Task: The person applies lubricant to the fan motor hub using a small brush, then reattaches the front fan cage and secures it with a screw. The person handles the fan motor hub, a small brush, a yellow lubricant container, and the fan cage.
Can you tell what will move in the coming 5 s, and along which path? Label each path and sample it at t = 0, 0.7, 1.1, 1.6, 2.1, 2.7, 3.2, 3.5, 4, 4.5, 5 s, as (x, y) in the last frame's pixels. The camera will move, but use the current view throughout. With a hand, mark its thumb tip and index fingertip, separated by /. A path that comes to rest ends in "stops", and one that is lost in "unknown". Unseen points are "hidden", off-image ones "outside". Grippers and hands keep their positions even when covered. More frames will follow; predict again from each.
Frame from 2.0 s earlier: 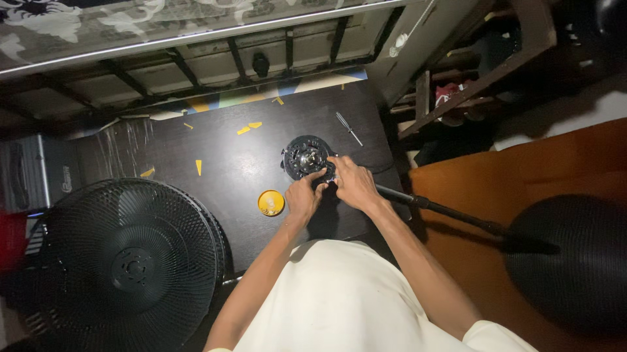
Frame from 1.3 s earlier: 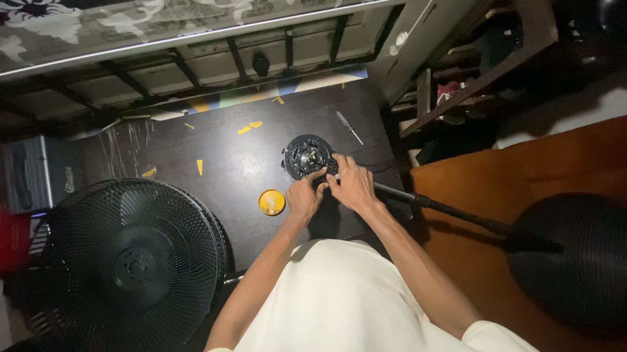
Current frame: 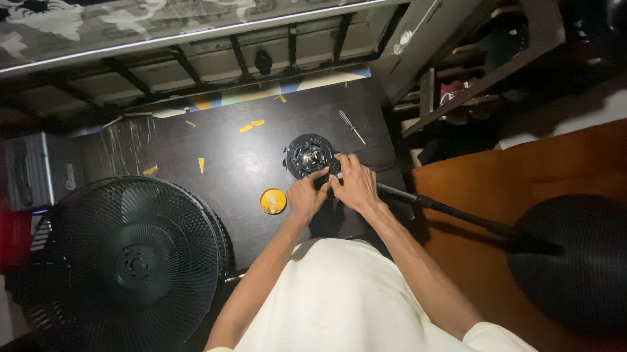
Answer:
small blue-handled screwdriver: (338, 176) (326, 173) (268, 182) (231, 200) (224, 175) stops
black fan motor hub on stand: (312, 156) (312, 156) (312, 156) (312, 156) (312, 156) (312, 156) (312, 156) (312, 156) (306, 163) (302, 170) (299, 171)
left hand: (330, 184)/(325, 168) (315, 186)/(314, 181) (254, 200)/(257, 199) (229, 229)/(216, 224) (235, 238)/(226, 232) (256, 236)/(240, 222) (278, 234)/(262, 220) (287, 231)/(262, 218) (295, 180)/(278, 177) (293, 187)/(280, 179) (288, 190)/(278, 181)
right hand: (333, 178)/(339, 156) (309, 169)/(318, 168) (254, 197)/(258, 198) (220, 210)/(222, 214) (240, 190)/(244, 189) (274, 205)/(273, 206) (283, 214)/(281, 210) (288, 213)/(287, 208) (330, 156)/(328, 149) (326, 159)/(324, 151) (325, 163)/(322, 155)

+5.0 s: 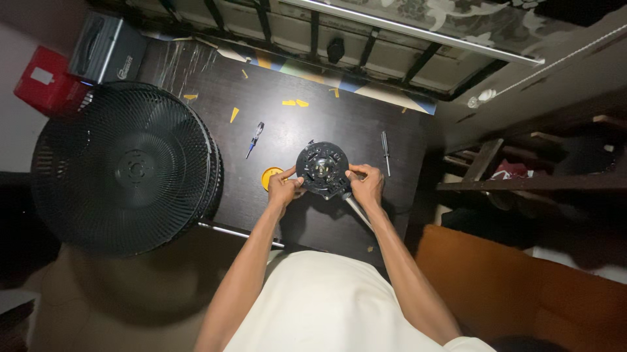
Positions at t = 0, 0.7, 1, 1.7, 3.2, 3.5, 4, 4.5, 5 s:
black fan motor hub on stand: (322, 167) (328, 164) (333, 161) (334, 154) (351, 137) stops
black fan cage with perforated center plate: (135, 168) (135, 168) (135, 168) (135, 168) (116, 156) (124, 154) (137, 141) (264, 147) (365, 140)
left hand: (302, 179)/(298, 165) (305, 175)/(303, 162) (311, 174)/(307, 163) (304, 179)/(310, 177) (44, 200)/(14, 201) (50, 195)/(38, 194) (44, 183)/(34, 172) (174, 160)/(163, 139) (282, 143)/(272, 119)
right hand: (347, 173)/(350, 164) (357, 172)/(354, 162) (352, 173)/(356, 160) (359, 162)/(355, 155) (189, 153)/(196, 145) (188, 152)/(194, 149) (206, 157)/(217, 139) (337, 192)/(346, 171) (445, 192)/(451, 178)

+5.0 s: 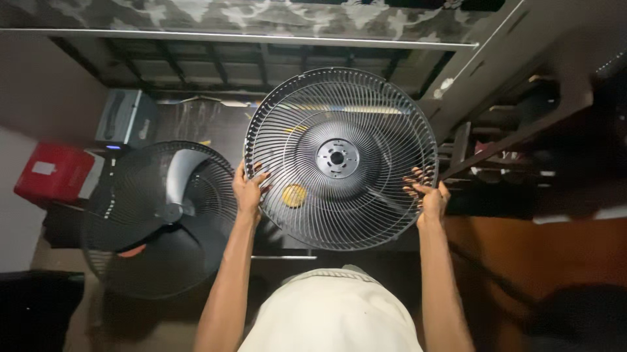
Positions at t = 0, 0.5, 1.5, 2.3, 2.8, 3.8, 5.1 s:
left hand: (264, 176)/(251, 158) (262, 178)/(247, 159) (318, 196)/(306, 164) (294, 164)/(275, 134) (262, 163)/(239, 144) (264, 160)/(264, 157) (306, 174)/(299, 152)
right hand: (417, 187)/(419, 173) (401, 183)/(405, 169) (339, 185)/(345, 163) (335, 182)/(347, 160) (360, 182)/(377, 161) (390, 192)/(388, 192) (345, 187)/(361, 164)

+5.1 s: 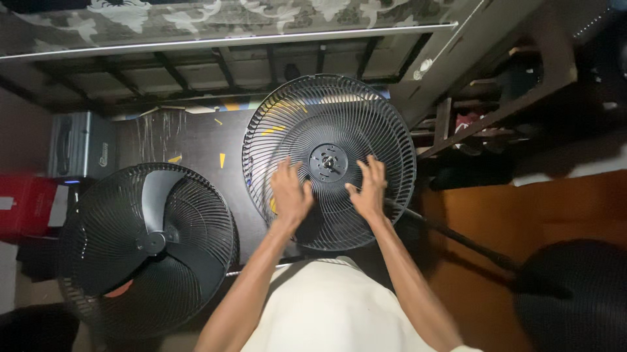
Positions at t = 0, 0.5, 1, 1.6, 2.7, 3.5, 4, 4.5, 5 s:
left hand: (309, 182)/(298, 160) (320, 193)/(301, 162) (313, 183)/(294, 150) (280, 173)/(260, 151) (248, 173)/(256, 175) (258, 184)/(258, 178) (256, 177)/(257, 173) (256, 183)/(259, 178) (254, 181)/(260, 180)
right hand: (349, 186)/(361, 161) (341, 189)/(352, 165) (339, 191)/(352, 167) (334, 187)/(347, 164) (330, 181)/(341, 162) (334, 184)/(342, 164) (332, 186)/(341, 166) (335, 184)/(344, 161) (333, 186)/(350, 158)

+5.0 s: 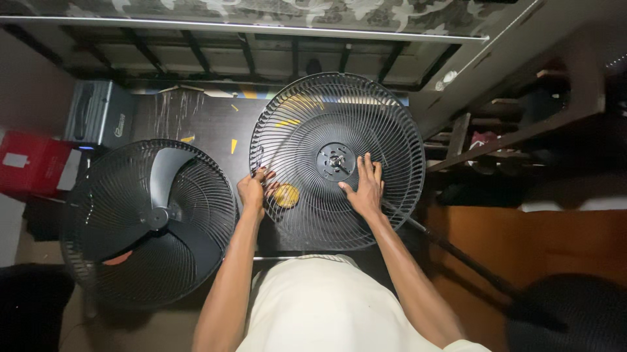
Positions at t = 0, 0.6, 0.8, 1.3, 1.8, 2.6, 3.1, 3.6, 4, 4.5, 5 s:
black fan cage with perforated center plate: (336, 161) (337, 161) (338, 161) (337, 161) (339, 162) (337, 164) (337, 162) (328, 160) (320, 163) (315, 161) (312, 164)
small round yellow container: (286, 196) (286, 196) (286, 196) (286, 196) (286, 196) (286, 196) (286, 196) (286, 196) (286, 196) (279, 195) (233, 190)
left hand: (262, 170)/(268, 170) (287, 175)/(274, 154) (325, 185)/(321, 158) (336, 193)/(329, 164) (333, 195)/(329, 164) (331, 197)/(320, 161) (323, 206)/(309, 176) (266, 187)/(266, 180) (237, 204)/(235, 199) (284, 202)/(283, 187) (242, 198)/(219, 175)
right hand: (341, 186)/(360, 159) (344, 185)/(361, 159) (343, 187)/(358, 163) (346, 192)/(359, 166) (344, 194)/(360, 168) (345, 192)/(356, 172) (334, 184)/(348, 164) (311, 193)/(312, 180) (285, 192)/(284, 181) (297, 201)/(297, 190) (281, 195)/(281, 185)

